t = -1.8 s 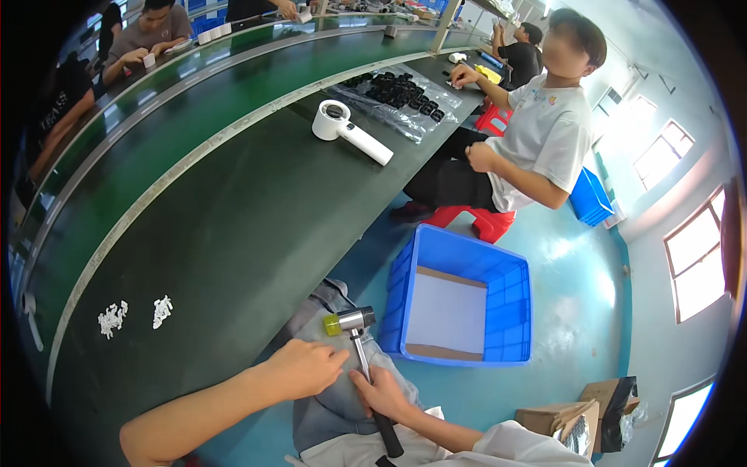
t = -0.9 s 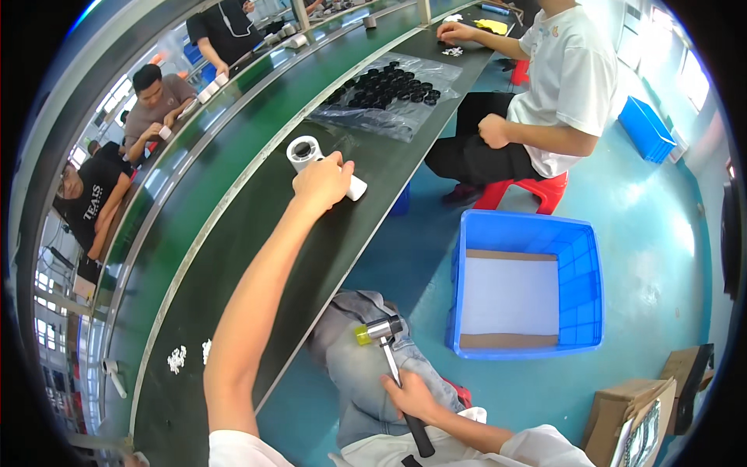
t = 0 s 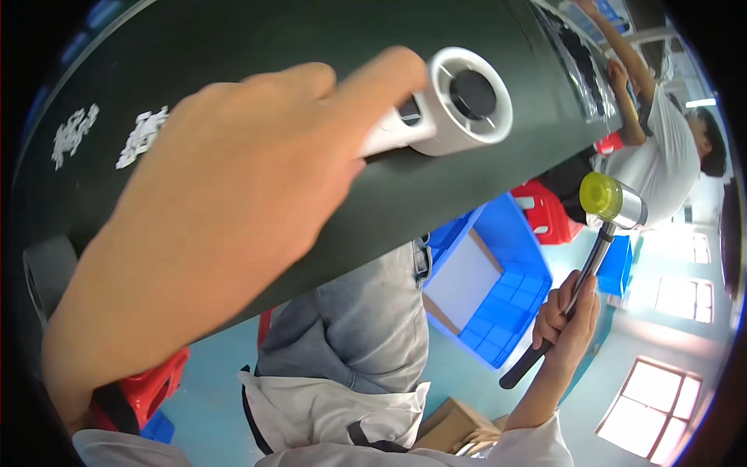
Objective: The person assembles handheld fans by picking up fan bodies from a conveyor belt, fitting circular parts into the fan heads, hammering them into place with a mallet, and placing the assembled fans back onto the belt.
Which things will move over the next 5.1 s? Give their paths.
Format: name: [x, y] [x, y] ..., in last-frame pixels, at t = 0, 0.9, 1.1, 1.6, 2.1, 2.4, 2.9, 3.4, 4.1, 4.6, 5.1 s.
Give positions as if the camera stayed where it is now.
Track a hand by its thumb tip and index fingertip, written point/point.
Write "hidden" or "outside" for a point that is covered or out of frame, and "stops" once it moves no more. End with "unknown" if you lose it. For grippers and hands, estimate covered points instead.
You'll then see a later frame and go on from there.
mallet with yellow tip: [600, 248] [578, 281] [567, 281] [597, 244] [571, 49] [609, 163] hidden hidden [536, 182] [418, 302] [412, 276]
white handheld fan: [403, 120] [449, 125] [449, 125] [449, 125] [449, 125] [449, 125] hidden hidden [370, 117] [401, 116] [399, 125]
gray handheld fan: [49, 280] [49, 280] [49, 280] [158, 230] [170, 234] [108, 262] stops
right hand: [599, 276]/[566, 306] [572, 298]/[547, 317] [564, 301]/[539, 320] [604, 322]/[580, 342] [636, 177]/[599, 261] [636, 237]/[589, 299] [601, 253]/[580, 311] [589, 280]/[564, 334] [546, 222]/[526, 259] [403, 318]/[384, 343] [396, 299]/[380, 326]

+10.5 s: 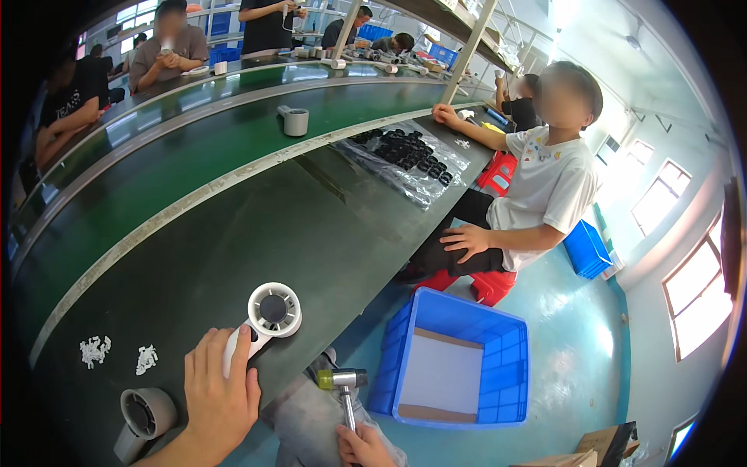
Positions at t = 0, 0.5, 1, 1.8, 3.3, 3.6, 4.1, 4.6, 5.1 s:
mallet with yellow tip: [347, 403] [348, 403] [349, 403] [347, 397] [357, 396] [350, 388] [345, 388] [346, 381] [348, 381]
gray handheld fan: [292, 119] [292, 119] [292, 119] [292, 119] [388, 277] [236, 253] [197, 264] [202, 272] [204, 276]
right hand: [343, 426]/[348, 447] [345, 425]/[348, 447] [344, 425]/[349, 447] [342, 421]/[349, 438] [351, 419]/[350, 435] [347, 417]/[345, 436] [345, 414]/[343, 432] [341, 422]/[339, 440] [342, 420]/[341, 438]

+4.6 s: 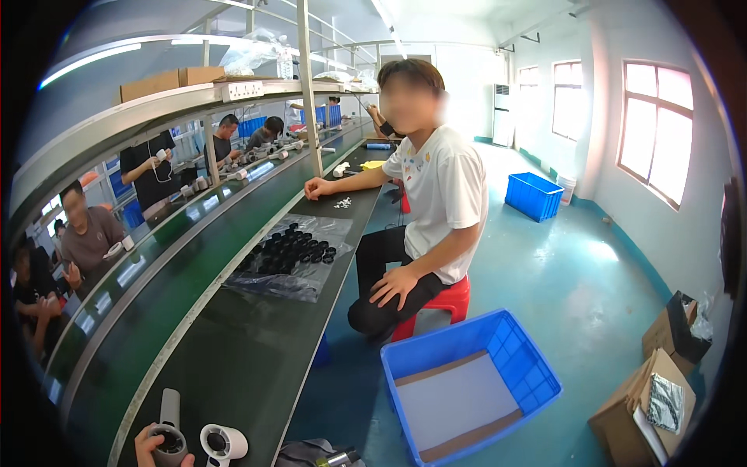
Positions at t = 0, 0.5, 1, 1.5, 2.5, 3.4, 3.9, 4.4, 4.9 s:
mallet with yellow tip: [341, 462] [343, 461] outside outside outside outside outside stops
gray handheld fan: [168, 430] [174, 431] [159, 432] [169, 430] [99, 361] [98, 367] [90, 392] [96, 391] [88, 413]
left hand: [185, 456]/[163, 438] [189, 456]/[161, 438] outside/[156, 458] [188, 464]/outside [95, 365]/[88, 349] [99, 369]/[87, 361] [104, 391]/[86, 371] [107, 402]/[89, 379] [99, 427]/[88, 411]

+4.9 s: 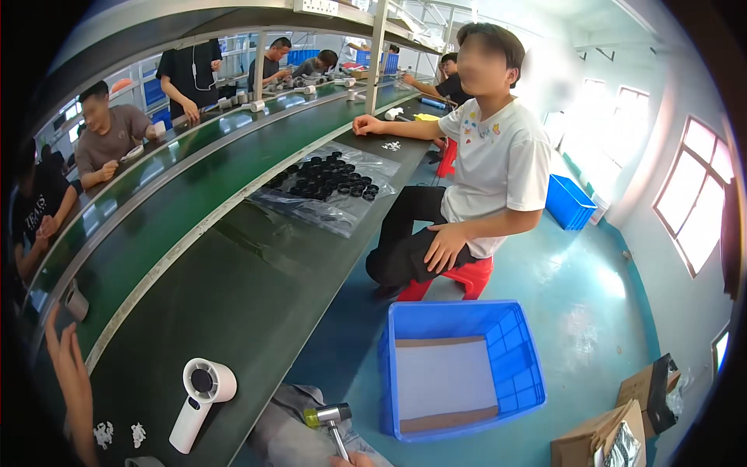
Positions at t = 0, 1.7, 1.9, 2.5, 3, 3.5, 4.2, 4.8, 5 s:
mallet with yellow tip: [337, 438] [310, 325] [307, 338] [294, 338] [309, 337] [288, 297] [293, 337] [271, 308] [300, 304]
white handheld fan: [197, 403] [193, 415] [191, 415] [195, 412] [189, 410] [178, 404] [207, 360] [221, 347] [224, 341]
left hand: [76, 340]/[68, 321] [199, 448]/[215, 405] [196, 449]/[211, 405] [201, 447]/[218, 405] [195, 448]/[216, 405] [192, 430]/[178, 387] [186, 344]/[199, 339] [209, 327]/[222, 329] [215, 323]/[230, 329]
right hand: [339, 459]/outside [304, 358]/[354, 353] [295, 366]/[343, 355] [276, 360]/[329, 352] [302, 363]/[335, 351] [287, 330]/[332, 334] [287, 371]/[320, 349] [263, 341]/[322, 345] [299, 343]/[340, 331]

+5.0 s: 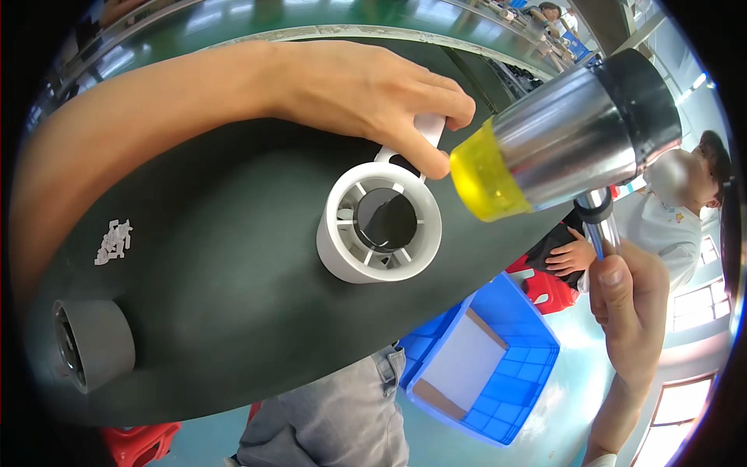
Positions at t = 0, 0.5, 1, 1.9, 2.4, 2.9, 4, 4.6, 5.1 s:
mallet with yellow tip: [598, 219] [564, 201] [530, 168] [609, 291] [594, 315] [550, 385] [390, 401] [387, 404] [382, 396]
white handheld fan: [399, 169] [370, 197] [332, 174] [348, 304] [364, 304] [298, 357] hidden hidden hidden
left hand: [396, 136]/[425, 160] [399, 125]/[451, 119] [356, 127]/[392, 119] [259, 348]/[333, 259] [297, 349]/[330, 273] [288, 414]/[244, 362] unknown
right hand: [591, 272]/[590, 282] [575, 264]/[582, 216] [557, 237]/[577, 226] [610, 306]/[617, 336] [540, 329]/[586, 330] [563, 396]/[502, 431] [399, 411]/[376, 446] [396, 413]/[373, 446] [387, 406]/[368, 439]

